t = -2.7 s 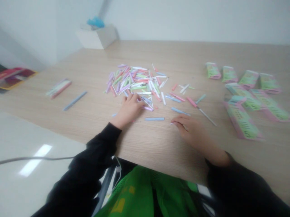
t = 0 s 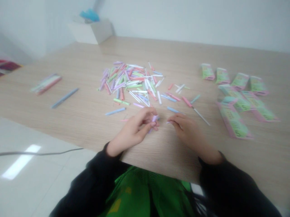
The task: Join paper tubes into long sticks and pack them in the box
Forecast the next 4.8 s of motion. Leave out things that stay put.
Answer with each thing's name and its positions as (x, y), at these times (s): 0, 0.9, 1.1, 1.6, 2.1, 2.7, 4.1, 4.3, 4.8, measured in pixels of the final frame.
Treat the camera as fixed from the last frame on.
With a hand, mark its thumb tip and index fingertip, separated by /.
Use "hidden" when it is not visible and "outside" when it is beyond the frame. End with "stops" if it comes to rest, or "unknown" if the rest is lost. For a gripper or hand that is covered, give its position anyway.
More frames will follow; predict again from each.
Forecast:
purple pen barrel: (154, 120) (153, 130) (154, 129) (153, 129) (155, 130) (159, 131) (161, 132) (160, 133) (163, 130)
left hand: (155, 123)/(156, 117) (155, 132)/(157, 130) (155, 133)/(157, 131) (154, 133)/(156, 131) (155, 133)/(158, 129) (158, 135)/(165, 131) (159, 138)/(165, 135) (159, 138)/(166, 135) (162, 133)/(168, 131)
right hand: (172, 121)/(166, 124) (176, 124)/(170, 127) (175, 124)/(169, 126) (173, 122)/(169, 124) (171, 127)/(169, 124) (165, 134)/(162, 133) (164, 132)/(163, 131) (164, 133)/(163, 133) (166, 131)/(166, 131)

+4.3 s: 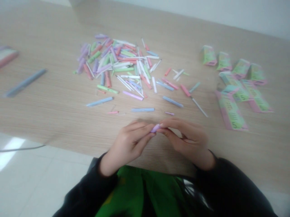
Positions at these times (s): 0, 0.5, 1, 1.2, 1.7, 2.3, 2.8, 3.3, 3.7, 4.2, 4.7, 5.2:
purple pen barrel: (155, 128) (158, 125) (167, 123) (165, 123) (161, 129) (163, 128) (160, 118) (160, 122) (160, 126) (162, 127) (161, 128) (161, 124)
white pen refill: (199, 107) (199, 107) (199, 107) (199, 107) (199, 107) (199, 107) (199, 103) (223, 131) hidden hidden (231, 137) (195, 125)
left hand: (154, 134)/(162, 131) (157, 128)/(164, 125) (162, 128)/(170, 125) (164, 127)/(171, 122) (167, 125)/(177, 127) (165, 125)/(172, 133) (161, 122)/(167, 122) (159, 123)/(167, 125) (159, 127)/(168, 125) (160, 128)/(168, 129) (163, 129)/(163, 137) (162, 125)/(163, 132)
right hand: (159, 128)/(159, 130) (163, 126)/(162, 127) (167, 125)/(165, 124) (168, 125)/(170, 115) (164, 130)/(162, 129) (166, 131)/(161, 130) (198, 102)/(202, 99) (215, 113)/(207, 113) (278, 124)/(219, 132) (198, 127)/(173, 138) (183, 122)/(170, 139) (175, 118)/(165, 129)

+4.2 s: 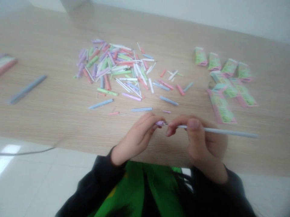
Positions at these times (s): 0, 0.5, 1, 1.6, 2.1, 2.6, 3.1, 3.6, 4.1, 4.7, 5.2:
purple pen barrel: (159, 124) (159, 125) (158, 121) (150, 117) (151, 126) (129, 122) (131, 124) (142, 123) (138, 132) (145, 127) (151, 129)
white pen refill: (213, 131) (206, 124) (185, 118) (193, 112) (190, 112) (215, 119) stops
small purple pen plunger: (166, 112) (166, 112) (166, 112) (166, 112) (166, 112) (167, 112) (166, 112) (158, 122) (165, 121) (163, 122) (165, 118)
left hand: (158, 125)/(165, 125) (160, 125)/(161, 133) (160, 122)/(161, 129) (153, 118)/(159, 121) (152, 126)/(159, 127) (132, 118)/(137, 117) (137, 113)/(138, 123) (153, 118)/(150, 128) (138, 107)/(144, 117) (143, 120)/(136, 127) (147, 126)/(157, 134)
right hand: (187, 120)/(169, 130) (176, 117)/(166, 132) (170, 114)/(162, 125) (196, 112)/(187, 103) (196, 111)/(186, 101) (167, 114)/(164, 112) (166, 112)/(162, 114) (158, 123)/(154, 125) (166, 121)/(164, 124) (168, 122)/(161, 127) (161, 120)/(163, 115)

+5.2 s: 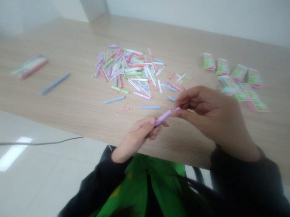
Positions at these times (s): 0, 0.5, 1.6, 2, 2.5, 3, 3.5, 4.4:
purple pen barrel: (163, 118) (156, 106) (148, 101) (155, 101) (143, 96) (88, 93) (91, 93) (91, 93)
small purple pen plunger: (176, 110) hidden (165, 115) (167, 118) (171, 110) (170, 104) (178, 106) (182, 108)
left hand: (158, 118)/(166, 127) (156, 109)/(167, 112) (156, 96)/(153, 100) (160, 92)/(156, 101) (148, 97)/(145, 96) (88, 93)/(88, 95) (119, 93)/(120, 88) (143, 88)/(147, 87)
right hand: (171, 112)/(174, 107) (177, 103)/(171, 98) (163, 114)/(159, 111) (162, 118)/(161, 113) (165, 116)/(166, 108) (170, 107)/(170, 103) (178, 108)/(178, 105) (175, 113)/(171, 113)

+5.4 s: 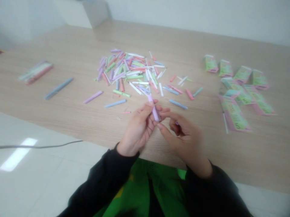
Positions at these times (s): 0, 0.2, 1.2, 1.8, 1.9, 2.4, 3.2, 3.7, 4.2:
purple pen barrel: (153, 108) (155, 108) (157, 114) (157, 116) (156, 116) (159, 115) (177, 120) (170, 116) (170, 117)
small purple pen plunger: (177, 124) hidden hidden hidden hidden (189, 139) (200, 122) (184, 123) (187, 123)
left hand: (152, 104)/(158, 101) (155, 103)/(159, 102) (159, 110)/(161, 103) (157, 112)/(162, 108) (157, 112)/(162, 110) (157, 108)/(160, 106) (179, 119)/(181, 123) (170, 118)/(177, 117) (169, 119)/(177, 117)
right hand: (162, 125)/(160, 118) (162, 125)/(157, 118) (161, 132)/(152, 126) (160, 131)/(153, 127) (160, 131)/(153, 127) (171, 129)/(171, 127) (183, 111)/(186, 113) (171, 116)/(172, 115) (173, 114)/(176, 118)

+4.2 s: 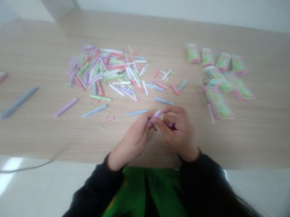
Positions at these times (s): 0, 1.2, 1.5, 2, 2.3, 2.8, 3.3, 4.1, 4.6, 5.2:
purple pen barrel: (154, 118) (152, 119) (149, 118) (150, 123) (149, 123) (149, 121) (152, 123) (144, 116) (148, 122) (152, 126)
white pen refill: (211, 113) (211, 113) (211, 113) (213, 111) (215, 110) (210, 117) (166, 137) (178, 133) (218, 91) (199, 101)
long pink and green box: (219, 103) (219, 103) (219, 103) (223, 103) (224, 101) (230, 105) stops
left hand: (153, 122)/(161, 118) (152, 122)/(157, 126) (150, 123)/(152, 126) (154, 126)/(153, 131) (154, 126)/(152, 132) (158, 124)/(156, 128) (169, 127)/(165, 130) (165, 113)/(155, 124) (152, 124)/(157, 122) (157, 128)/(160, 128)
right hand: (155, 117)/(159, 120) (153, 117)/(158, 117) (214, 108)/(216, 119) (210, 115)/(211, 113) (212, 112)/(214, 111) (208, 118)/(210, 124) (157, 141)/(161, 146) (160, 131)/(153, 128) (209, 86)/(190, 117) (183, 99)/(177, 126)

